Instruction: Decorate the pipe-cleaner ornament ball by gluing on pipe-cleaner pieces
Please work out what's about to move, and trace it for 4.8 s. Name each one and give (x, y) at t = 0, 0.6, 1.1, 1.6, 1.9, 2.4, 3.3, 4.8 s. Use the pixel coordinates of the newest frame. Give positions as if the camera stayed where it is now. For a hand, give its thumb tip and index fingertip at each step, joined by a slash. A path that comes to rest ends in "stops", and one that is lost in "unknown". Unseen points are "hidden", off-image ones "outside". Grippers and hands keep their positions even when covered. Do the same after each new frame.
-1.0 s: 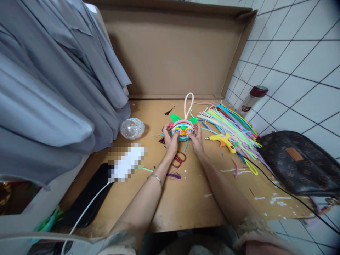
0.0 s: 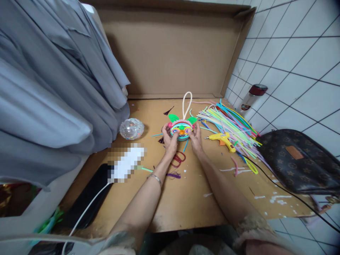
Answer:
colorful pipe-cleaner ornament ball: (182, 130) (181, 129) (181, 128) (180, 128) (177, 125) (178, 115) (181, 126) (182, 128)
left hand: (178, 130)/(169, 124) (176, 129)/(168, 124) (184, 133)/(169, 122) (187, 134)/(174, 125) (182, 128)/(172, 122) (183, 118)/(173, 111) (187, 132)/(173, 121) (186, 135)/(173, 124)
right hand: (188, 129)/(195, 121) (189, 129)/(197, 121) (189, 129)/(196, 122) (190, 130)/(197, 122) (195, 130)/(197, 124) (182, 133)/(181, 127) (194, 124)/(190, 123) (191, 126)/(192, 123)

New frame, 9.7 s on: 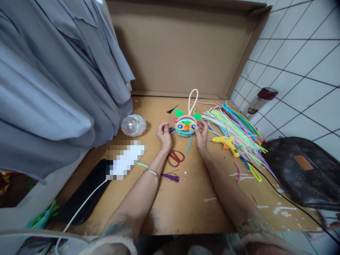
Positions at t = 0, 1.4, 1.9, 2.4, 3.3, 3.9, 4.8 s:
red-handled scissors: (175, 157) (176, 159) (207, 159) (212, 163) stops
purple tassel: (171, 177) (171, 177) (171, 177) (170, 178) (190, 157) (194, 158) (194, 158)
left hand: (166, 126)/(167, 125) (166, 138)/(169, 137) (171, 141)/(173, 140) (163, 136)/(166, 136) (179, 143)/(183, 141) stops
right hand: (196, 127)/(200, 121) (178, 162)/(175, 157) (209, 164)/(208, 160) (168, 179)/(167, 173) (196, 149)/(193, 151) (217, 132)/(214, 132) (248, 122)/(244, 121)

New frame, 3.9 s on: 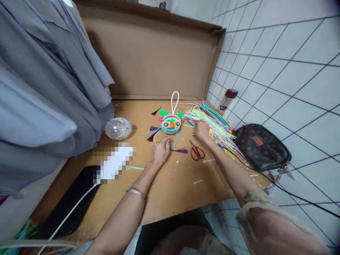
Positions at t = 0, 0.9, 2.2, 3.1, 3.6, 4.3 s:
pale pink pipe cleaner: hidden hidden hidden hidden (215, 119) (213, 102)
right hand: (198, 127)/(195, 127) (220, 116)/(218, 116) (215, 120)/(213, 120) (216, 125)/(215, 123) (216, 120)/(215, 120) (217, 111)/(215, 111)

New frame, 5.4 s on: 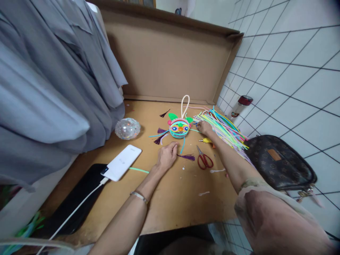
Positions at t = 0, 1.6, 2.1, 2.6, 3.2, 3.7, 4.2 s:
dark blue pipe cleaner: (198, 126) (196, 190) (202, 187) (199, 170) (214, 150) (225, 136) (225, 136)
left hand: (176, 146)/(178, 145) (169, 140)/(173, 138) (178, 143)/(178, 146) unknown
right hand: (198, 128)/(197, 127) (169, 139)/(169, 131) (176, 144)/(173, 136) (187, 156)/(188, 159) (213, 128)/(213, 126) (178, 164)/(174, 166) (178, 165)/(174, 166)

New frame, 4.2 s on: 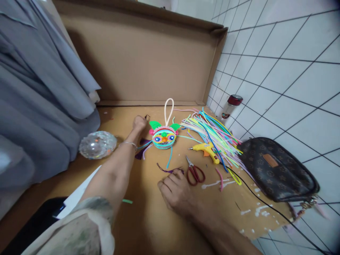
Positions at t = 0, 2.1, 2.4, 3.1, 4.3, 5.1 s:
dark maroon tassel: (146, 118) (168, 162) (167, 159) (166, 172) (166, 178) (167, 180)
left hand: (148, 112)/(145, 116) (169, 158)/(169, 158) unknown
right hand: (162, 186)/(158, 187) (169, 161)/(167, 164) (168, 162)/(165, 163) (173, 159)/(169, 158) (176, 155)/(175, 155) (174, 158)/(170, 158)

